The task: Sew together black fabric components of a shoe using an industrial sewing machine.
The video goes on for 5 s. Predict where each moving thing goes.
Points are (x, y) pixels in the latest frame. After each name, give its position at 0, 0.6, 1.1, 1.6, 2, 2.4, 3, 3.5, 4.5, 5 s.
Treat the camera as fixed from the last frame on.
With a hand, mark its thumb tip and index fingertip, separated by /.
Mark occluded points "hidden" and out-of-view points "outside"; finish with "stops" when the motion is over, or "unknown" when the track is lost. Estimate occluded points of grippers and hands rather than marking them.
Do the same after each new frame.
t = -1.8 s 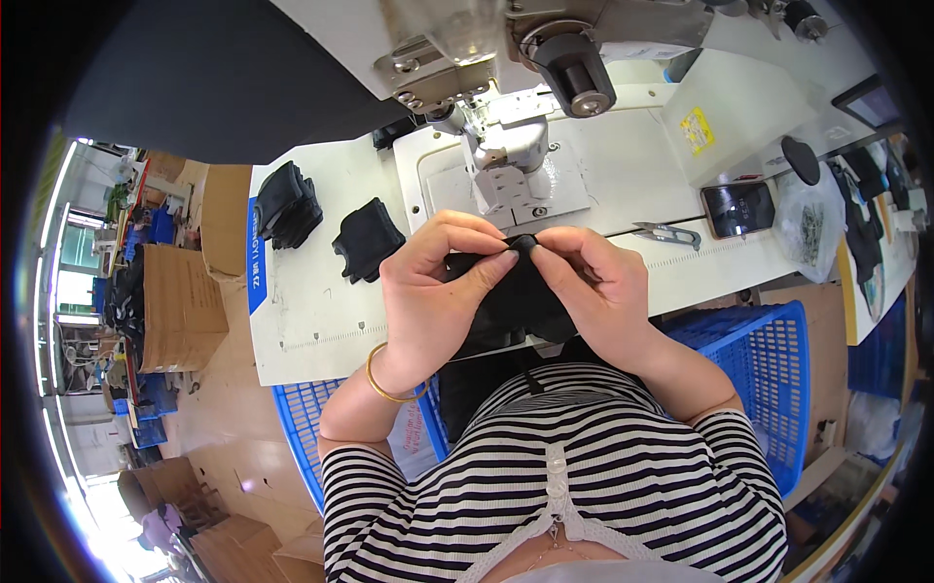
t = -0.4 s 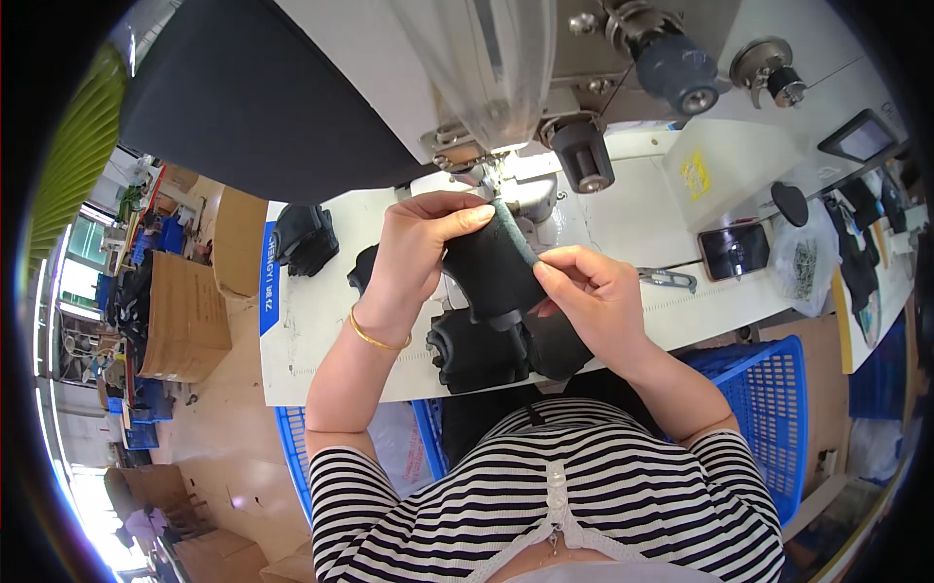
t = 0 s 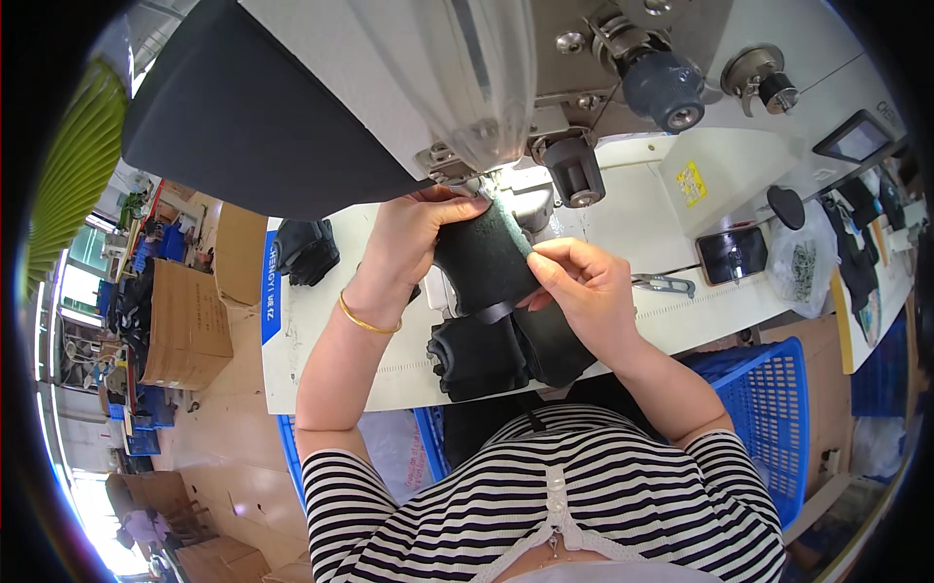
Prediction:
black fabric shoe piece with gray edge: (486, 259) (480, 256) (475, 257) (470, 239) (484, 224) (490, 237) (483, 222) (475, 221) (459, 195) (459, 193)
left hand: (477, 197)/(473, 186) (475, 194)/(472, 174) (470, 195)/(470, 173) (443, 163)/(442, 132) (483, 230)/(464, 200) (497, 254)/(483, 224) (489, 266)/(504, 246) (478, 261)/(492, 242) (470, 216)/(478, 200) (469, 211)/(472, 199)

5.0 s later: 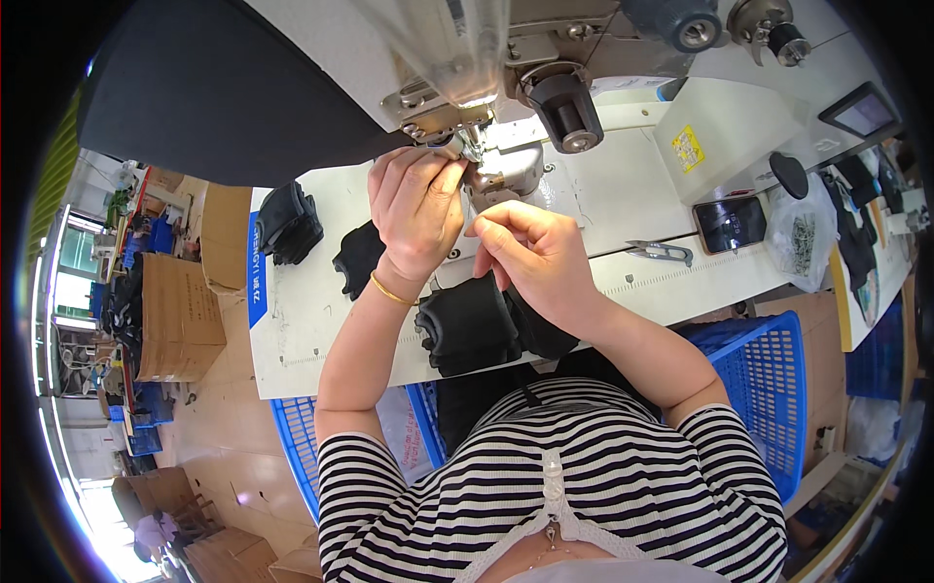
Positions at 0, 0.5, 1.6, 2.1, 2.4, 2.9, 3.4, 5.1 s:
black fabric shoe piece with gray edge: (442, 152) (453, 179) (364, 259) stops
black fabric shoe piece with gray edge: (467, 322) (467, 322) (482, 324) (484, 323) (482, 328) (468, 323) (491, 329) (491, 264)
black rounded shoe piece: (540, 329) (540, 329) (537, 304) (544, 304) (540, 305) (540, 303) (535, 272) hidden
left hand: (455, 174)/(457, 159) (449, 185)/(438, 155) (478, 287)/(477, 279) (475, 291)/(472, 287) (474, 299)/(474, 292) (455, 296)/(452, 289) (481, 299)/(480, 291) (470, 222)/(466, 210)
right hand: (482, 226)/(472, 240) (542, 263)/(556, 231) (568, 268)/(567, 249) (561, 275)/(569, 259) (562, 274)/(570, 262) (570, 274)/(569, 258) (567, 259)/(573, 246) (533, 263)/(531, 255)

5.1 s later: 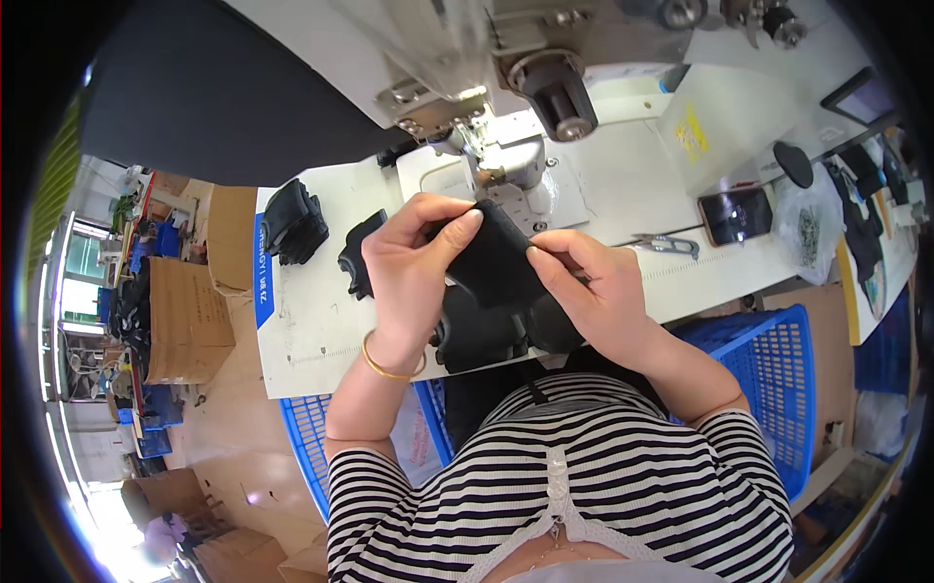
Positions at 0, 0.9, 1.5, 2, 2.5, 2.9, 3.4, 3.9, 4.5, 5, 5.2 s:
black fabric shoe piece with gray edge: (493, 259) (472, 224) (465, 224) (459, 218) (454, 199) (464, 189) (457, 173) (463, 175) (456, 176) (458, 165) (461, 160)
left hand: (472, 218)/(468, 207) (461, 162)/(459, 154) (453, 163)/(450, 147) (444, 154)/(446, 136) (413, 127)/(413, 98) (475, 195)/(445, 158) (477, 214)/(484, 190) (474, 224)/(491, 200) (472, 227)/(485, 200) (459, 198)/(474, 183) (459, 199)/(470, 171)
right hand: (536, 258)/(534, 250) (519, 210)/(509, 212) (517, 225)/(504, 222) (510, 221)/(498, 215) (502, 196)/(490, 191) (500, 196)/(489, 193) (516, 204)/(500, 202) (510, 205)/(499, 212) (506, 205)/(501, 220) (499, 188)/(485, 200) (501, 196)/(489, 208)

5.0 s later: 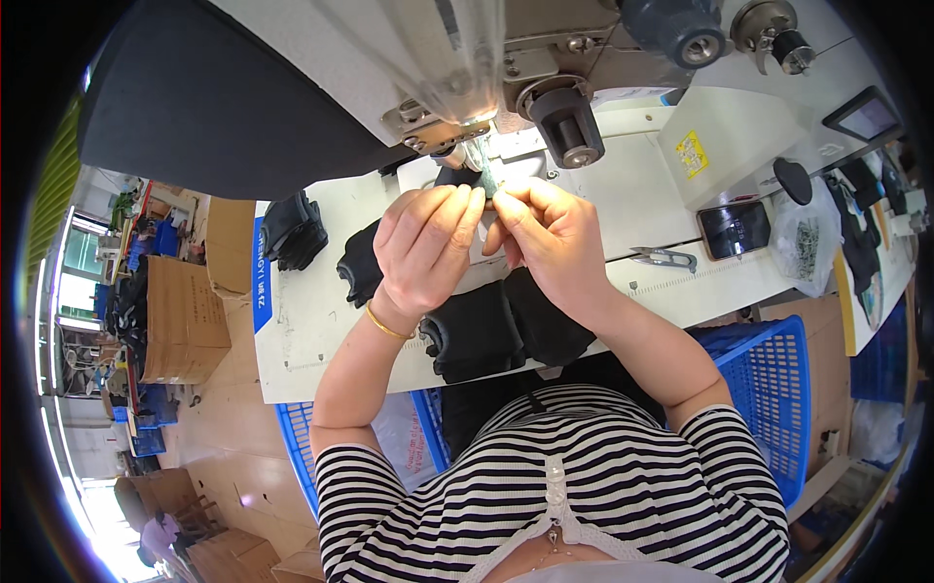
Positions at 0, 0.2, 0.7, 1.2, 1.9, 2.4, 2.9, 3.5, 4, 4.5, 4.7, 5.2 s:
black fabric shoe piece with gray edge: (461, 178) (463, 173) (456, 158) (452, 161) (455, 164) (388, 201) (364, 263) stops
black fabric shoe piece with gray edge: (473, 332) (473, 332) (473, 332) (473, 332) (473, 332) (473, 332) (473, 332) (506, 333) (511, 313) (515, 303) (503, 288) (490, 280)
black rounded shoe piece: (547, 324) (547, 324) (547, 324) (547, 324) (547, 324) (547, 324) (521, 320) (474, 320) hidden hidden hidden hidden
left hand: (461, 209)/(476, 195) (461, 210)/(472, 183) (456, 184)/(463, 167) (457, 184)/(463, 167) (458, 183)/(466, 170) (384, 225)/(387, 190) (474, 300)/(464, 273) (492, 308)/(487, 295) (501, 285)/(492, 278) (505, 276)/(504, 262) (485, 258)/(481, 247) (467, 236)/(464, 225)
right hand: (501, 200)/(487, 212) (503, 209)/(491, 220) (492, 226)/(482, 240) (482, 241)/(475, 256) (487, 275)/(481, 281) (557, 298)/(577, 252) (574, 282)/(585, 248) (563, 278)/(559, 259) (539, 285)/(535, 271) (534, 282)/(532, 266) (539, 288)/(536, 270) (538, 287)/(536, 273)

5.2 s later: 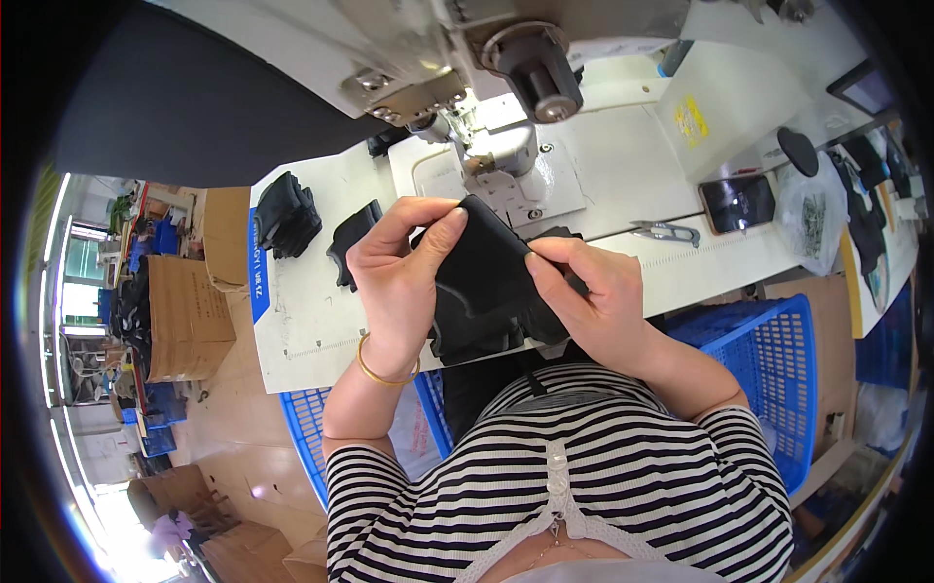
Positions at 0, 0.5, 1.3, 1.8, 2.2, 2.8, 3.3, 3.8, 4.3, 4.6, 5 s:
black fabric shoe piece with gray edge: (482, 259) (461, 220) (453, 214) (445, 213) (445, 199) (448, 184) (438, 159) (447, 166) (443, 165) (444, 159) (444, 148)
left hand: (456, 215)/(452, 204) (452, 152)/(453, 144) (442, 147)/(441, 136) (440, 144)/(441, 127) (431, 134)/(432, 109) (475, 205)/(442, 154) (466, 207)/(473, 185) (474, 227)/(480, 191) (457, 208)/(475, 191) (456, 201)/(468, 180) (446, 179)/(455, 156)
right hand: (532, 265)/(530, 251) (516, 205)/(504, 211) (506, 207)/(493, 207) (505, 220)/(493, 214) (497, 197)/(486, 191) (492, 188)/(481, 178) (505, 192)/(494, 196) (504, 190)/(495, 205) (500, 192)/(496, 210) (496, 182)/(486, 197) (494, 184)/(480, 198)

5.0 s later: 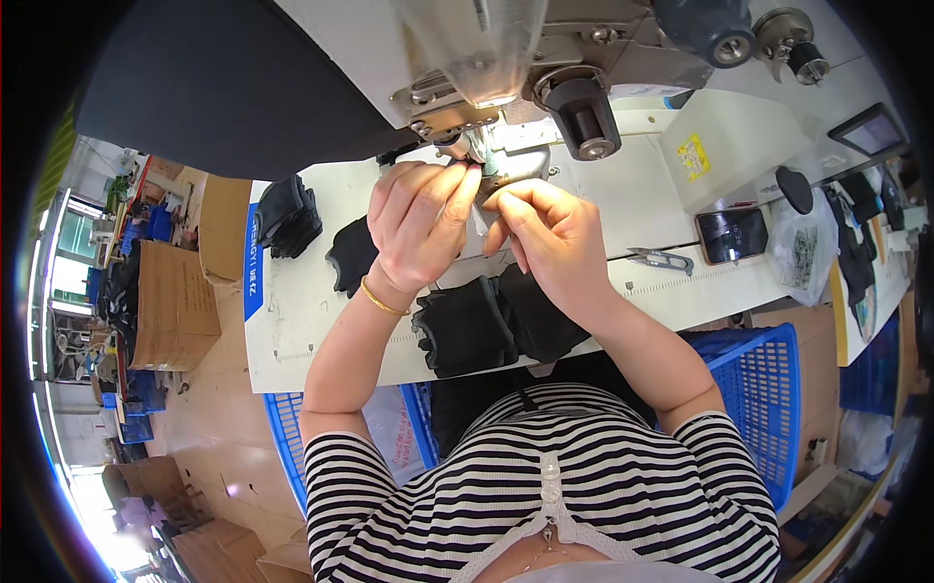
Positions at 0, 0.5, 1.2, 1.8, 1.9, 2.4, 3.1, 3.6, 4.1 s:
black fabric shoe piece with gray edge: (461, 162) (452, 151) (447, 154) (385, 199) (365, 251) stops
black fabric shoe piece with gray edge: (466, 324) (466, 324) (466, 324) (466, 324) (466, 324) (479, 326) (467, 318) (511, 318) (517, 310)
black rounded shoe piece: (540, 318) (540, 318) (540, 318) (540, 318) (540, 318) (515, 316) (517, 312) (554, 308) hidden
left hand: (458, 192)/(470, 170) (458, 171)/(464, 158) (458, 170)/(462, 160) (365, 227)/(372, 189) (348, 260)/(355, 225) (477, 294)/(469, 277) (459, 289)/(459, 276) (504, 284)/(498, 270) (512, 275)/(509, 256)
right hand: (505, 201)/(490, 214) (493, 221)/(481, 233) (479, 250)/(466, 257) (553, 291)/(570, 248) (553, 291)/(567, 250) (574, 279)/(575, 258) (569, 271)/(574, 263) (535, 290)/(527, 270) (535, 281)/(537, 269)

